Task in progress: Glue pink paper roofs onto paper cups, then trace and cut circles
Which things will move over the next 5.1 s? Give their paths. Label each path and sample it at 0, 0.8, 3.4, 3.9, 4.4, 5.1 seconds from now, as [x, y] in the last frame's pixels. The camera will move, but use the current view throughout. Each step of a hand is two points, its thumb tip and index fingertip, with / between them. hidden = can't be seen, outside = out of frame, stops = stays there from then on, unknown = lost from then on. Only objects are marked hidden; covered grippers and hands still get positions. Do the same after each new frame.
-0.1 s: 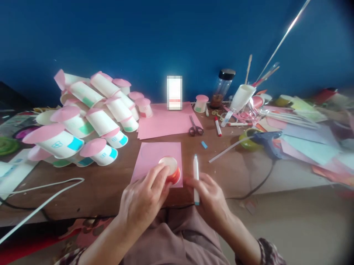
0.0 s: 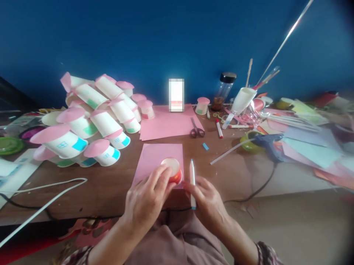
red paper cup: [173, 172] [162, 173] hidden hidden [169, 170] [173, 171]
white marker with blue end: [192, 183] [197, 189] [165, 152] [170, 150] [188, 155] [198, 183]
right hand: [194, 192]/[184, 188] [192, 202]/[188, 191] [163, 151]/[165, 154] [168, 150]/[171, 152] [187, 154]/[189, 157] [196, 184]/[195, 181]

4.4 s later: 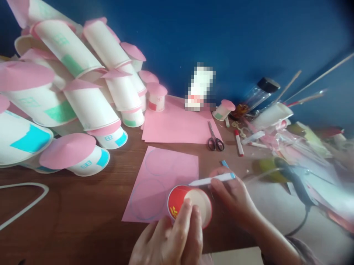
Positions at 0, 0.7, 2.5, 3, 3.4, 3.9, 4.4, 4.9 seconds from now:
red paper cup: [189, 205] [197, 209] [183, 217] [178, 215] [179, 215] [180, 215] [179, 215] [205, 245]
white marker with blue end: [212, 180] [232, 235] [267, 190] [147, 202] [150, 202] [156, 184] [213, 159] outside
left hand: [186, 227]/[194, 211] [180, 225]/[194, 203] [192, 243]/[206, 220] [192, 250]/[202, 218] [192, 248]/[200, 215] [188, 240]/[199, 207] [190, 246]/[194, 211] [184, 252]/[212, 228]
right hand: [212, 179]/[211, 182] [229, 236]/[227, 229] [259, 192]/[250, 187] [144, 204]/[153, 207] [147, 205]/[159, 205] [152, 183]/[161, 186] [212, 160]/[211, 155] outside

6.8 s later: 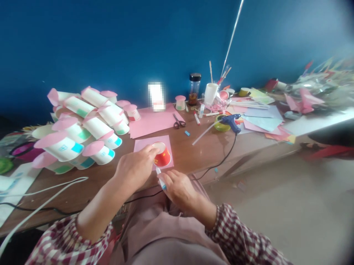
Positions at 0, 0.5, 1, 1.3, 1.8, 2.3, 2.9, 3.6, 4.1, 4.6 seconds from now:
red paper cup: [161, 155] [161, 155] [161, 154] [164, 151] [193, 127] [206, 122] [198, 124] stops
white marker with blue end: [161, 180] [174, 172] [193, 161] [197, 159] [230, 162] [239, 150] [229, 152] [216, 157] [210, 160] [206, 164]
blue marker cap: [188, 133] [188, 133] [188, 133] [188, 133] hidden hidden hidden [186, 152] [187, 156] [191, 162]
left hand: [150, 159]/[162, 147] [148, 158]/[163, 148] [155, 158]/[157, 149] [150, 156]/[153, 150] [191, 125]/[192, 122] [206, 120]/[210, 117] [184, 132]/[186, 134] [183, 149]/[184, 150] [183, 152]/[184, 154] [190, 159]/[190, 161]
right hand: [163, 181]/[160, 180] [174, 175]/[170, 172] [194, 170]/[187, 161] [195, 166]/[190, 160] [222, 173]/[220, 164] [237, 169]/[232, 159] [232, 167]/[233, 153] [227, 167]/[222, 159] [223, 169]/[217, 162] [219, 172]/[211, 167]

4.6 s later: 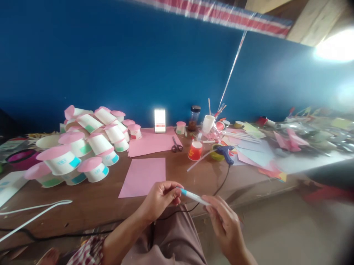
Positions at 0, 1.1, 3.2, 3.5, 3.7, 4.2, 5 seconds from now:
white marker with blue end: [197, 198] [180, 163] [182, 165] stops
blue marker cap: [184, 191] [178, 157] stops
black-handled scissors: [176, 146] [176, 146] hidden [208, 234] [181, 239] [219, 226] [210, 196]
left hand: [183, 189]/[183, 191] [128, 196]/[131, 192] [113, 223]/[113, 213] [114, 227]/[115, 220] [126, 233]/[128, 221] [170, 253]/[168, 264] [190, 230]/[192, 223]
right hand: [210, 208]/[203, 200] [176, 167]/[181, 166] unknown

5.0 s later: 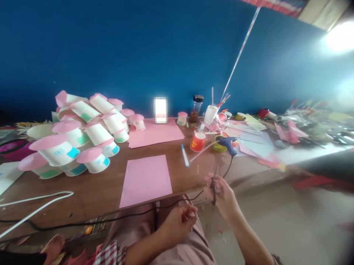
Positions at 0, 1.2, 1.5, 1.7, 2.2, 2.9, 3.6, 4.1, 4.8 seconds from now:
black-handled scissors: [213, 185] [224, 193] [213, 197] [205, 200] [202, 185] [214, 179] [210, 168] hidden hidden
left hand: [195, 217]/[196, 211] [164, 238]/[163, 247] [162, 231]/[161, 240] [168, 221]/[170, 226] [155, 164]/[157, 169] [155, 150]/[157, 153] [136, 219]/[145, 218] [124, 239]/[128, 253] [74, 189]/[83, 184]
right hand: [204, 190]/[209, 176] [214, 197]/[216, 185] unknown

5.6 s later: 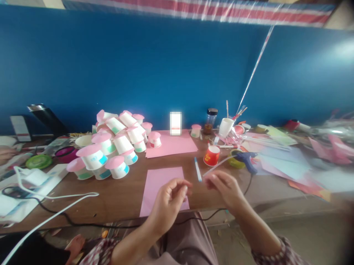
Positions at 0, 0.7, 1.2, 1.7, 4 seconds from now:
left hand: [187, 185]/[189, 186] [193, 187]/[193, 187] [187, 213]/[187, 214] [229, 258]/[232, 263] [163, 165]/[158, 148]
right hand: [209, 175]/[206, 182] [306, 242]/[301, 239] unknown

